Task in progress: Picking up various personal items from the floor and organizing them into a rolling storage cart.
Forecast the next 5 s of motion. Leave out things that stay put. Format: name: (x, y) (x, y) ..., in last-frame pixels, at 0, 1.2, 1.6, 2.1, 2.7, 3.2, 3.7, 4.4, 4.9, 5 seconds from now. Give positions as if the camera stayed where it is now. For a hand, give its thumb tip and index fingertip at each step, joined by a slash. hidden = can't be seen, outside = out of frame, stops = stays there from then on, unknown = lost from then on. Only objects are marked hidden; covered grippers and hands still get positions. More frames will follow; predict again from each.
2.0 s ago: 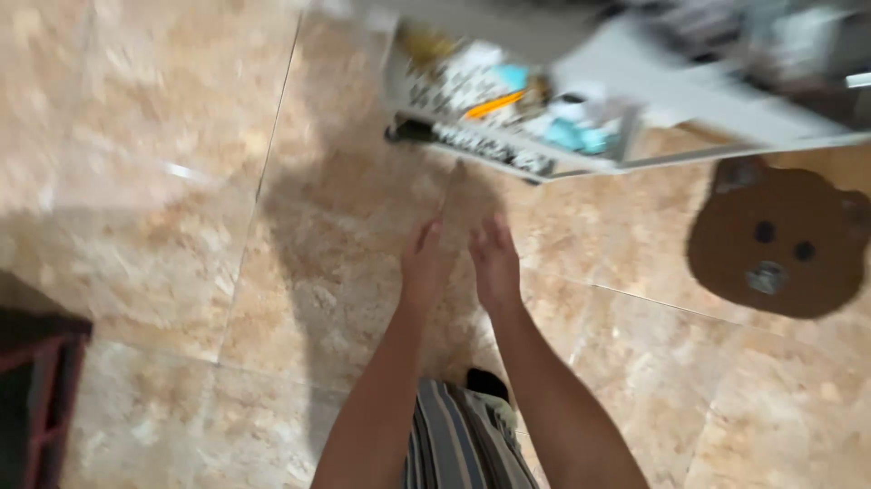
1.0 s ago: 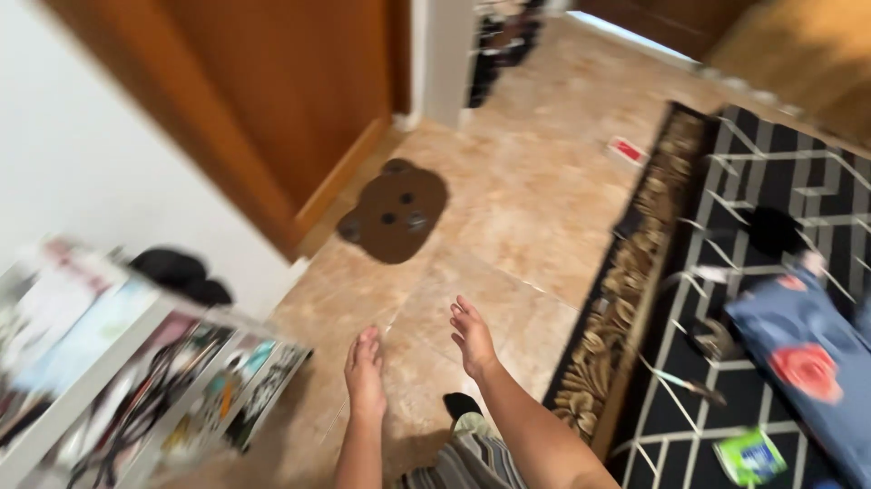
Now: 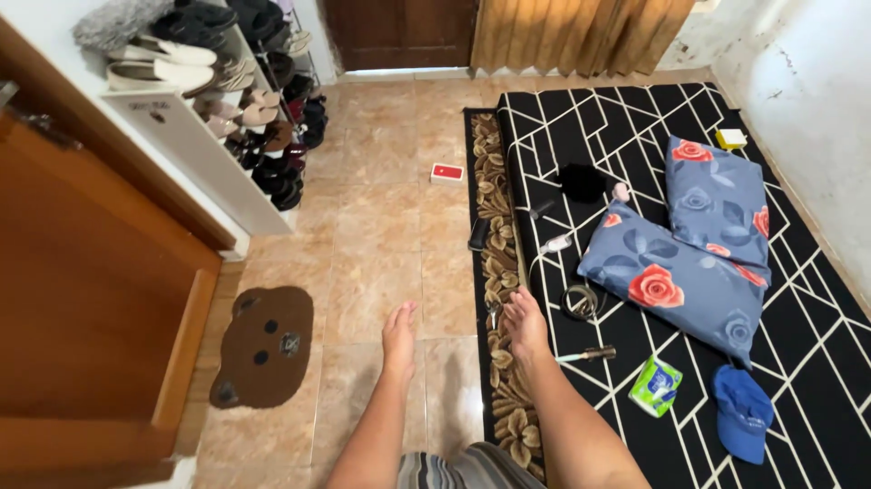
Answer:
red and white phone box: (446, 173) (446, 173) (446, 173) (446, 173) (427, 201) (408, 165) (367, 85) (339, 71) (292, 112) (279, 127)
left hand: (404, 307)/(411, 301) (373, 141)/(380, 143) (388, 133)/(392, 136) (411, 152)/(415, 161) (412, 207)/(411, 210) (397, 177)/(396, 179) (358, 119)/(356, 123) (333, 127)/(325, 136) (290, 161)/(286, 176) (277, 175)/(273, 186)
right hand: (518, 296)/(519, 286) (446, 142)/(452, 146) (447, 126)/(451, 133) (447, 148)/(452, 155) (438, 195)/(448, 201) (424, 171)/(431, 168) (392, 106)/(398, 106) (359, 87)/(356, 91) (301, 124)/(298, 131) (286, 138)/(284, 143)

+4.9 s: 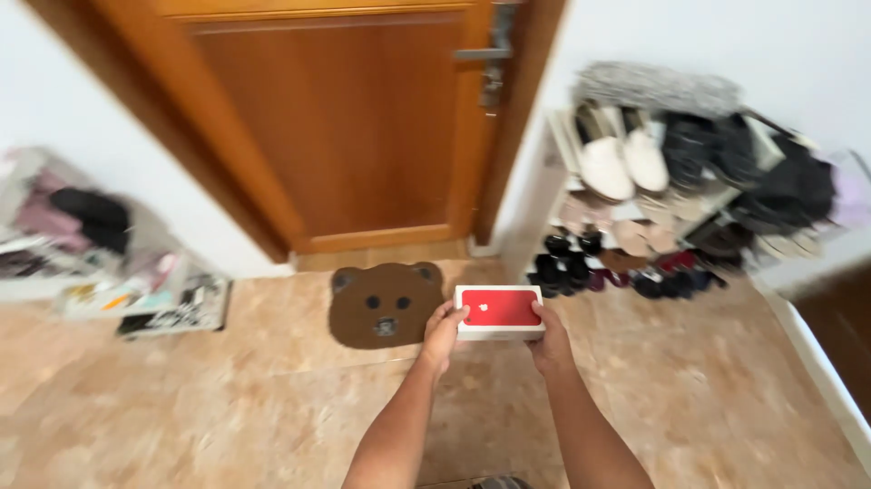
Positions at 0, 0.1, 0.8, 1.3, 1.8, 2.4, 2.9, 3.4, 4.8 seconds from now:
red and white phone box: (498, 310) (471, 298) (228, 298) (113, 332) (25, 364) outside (35, 321) (119, 280) hidden
left hand: (466, 306)/(458, 301) (440, 295)/(437, 288) (203, 320)/(188, 324) (116, 362)/(93, 373) (34, 393)/(40, 401) outside/(1, 386) (49, 350)/(54, 353) (131, 306)/(135, 306) (156, 313)/(171, 309)
right hand: (538, 304)/(532, 300) (509, 290)/(506, 286) (262, 275)/(261, 269) (142, 339)/(154, 340) (62, 378)/(83, 382) (30, 370)/(42, 378) (75, 342)/(82, 347) (150, 301)/(152, 300) (195, 307)/(198, 308)

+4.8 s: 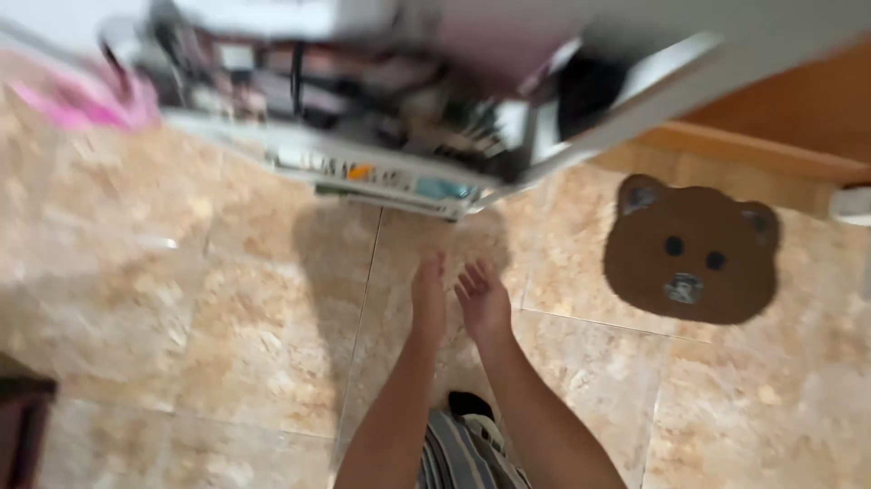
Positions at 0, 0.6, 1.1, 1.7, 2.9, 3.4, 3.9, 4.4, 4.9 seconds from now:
left hand: (430, 260)/(440, 252) (502, 340)/(520, 319) outside outside outside outside outside outside outside
right hand: (490, 266)/(480, 258) (609, 406)/(587, 371) outside outside outside outside outside outside outside

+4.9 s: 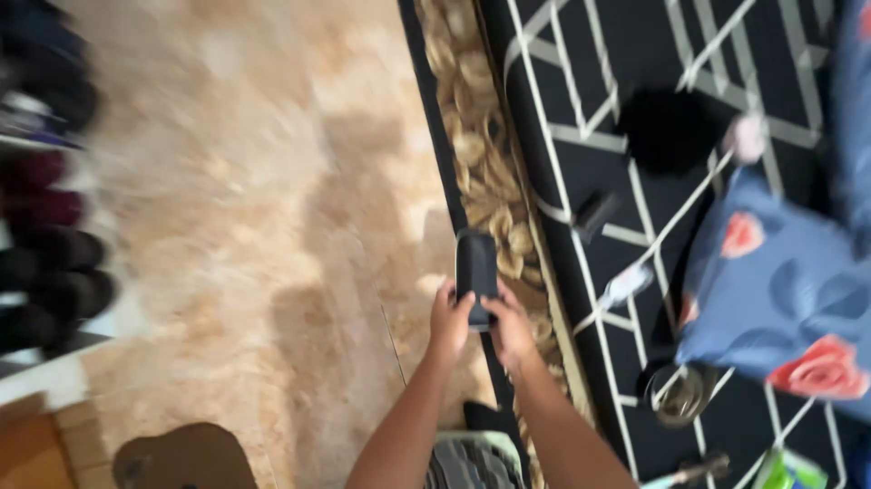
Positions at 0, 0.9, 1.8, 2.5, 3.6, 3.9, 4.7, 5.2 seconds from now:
black zippered case: (476, 276) (389, 457) outside outside outside outside outside outside
left hand: (470, 295)/(458, 281) (395, 483)/(361, 431) outside outside outside outside unknown
right hand: (485, 300)/(487, 275) outside/(406, 449) outside outside outside outside outside outside

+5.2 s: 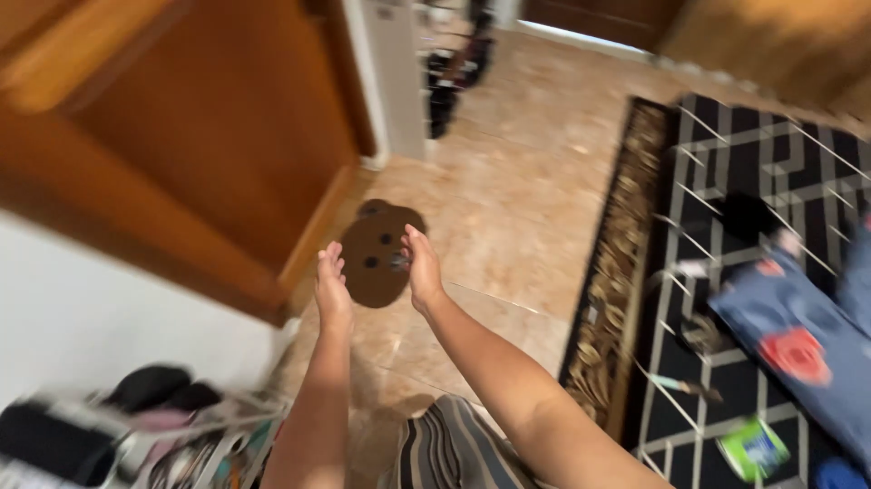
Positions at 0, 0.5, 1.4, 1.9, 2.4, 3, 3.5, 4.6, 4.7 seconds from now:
black cylindrical can: hidden (689, 184) (689, 184) (689, 184) (689, 184) (689, 184) (689, 184) (679, 204) (685, 199)
left hand: (322, 254)/(334, 243) (498, 232)/(505, 228) (618, 242)/(629, 250) (628, 229)/(635, 236) (650, 181)/(657, 188) (670, 118)/(672, 129) (680, 135)/(679, 146) (674, 189)/(674, 200) (680, 180)/(680, 188)
right hand: (415, 234)/(407, 226) (584, 247)/(572, 239) (688, 305)/(684, 297) (698, 296)/(690, 290) (707, 237)/(699, 237) (740, 211)/(733, 221) (708, 211)/(698, 218) (669, 206)/(682, 221) (675, 201)/(686, 218)

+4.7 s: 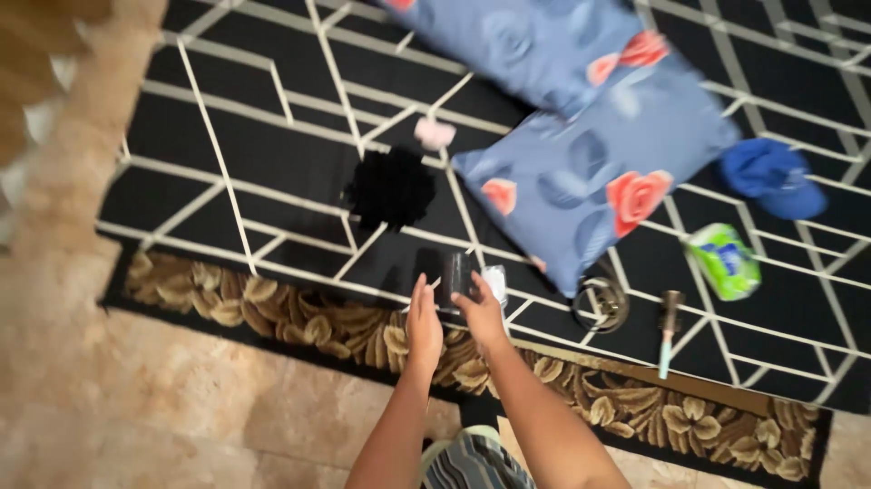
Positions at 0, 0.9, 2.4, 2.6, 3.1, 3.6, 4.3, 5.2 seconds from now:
black cylindrical can: (455, 281) outside outside outside outside outside outside outside
left hand: (425, 289)/(426, 275) outside outside outside outside outside outside outside
right hand: (453, 295)/(471, 272) outside outside outside outside outside outside outside

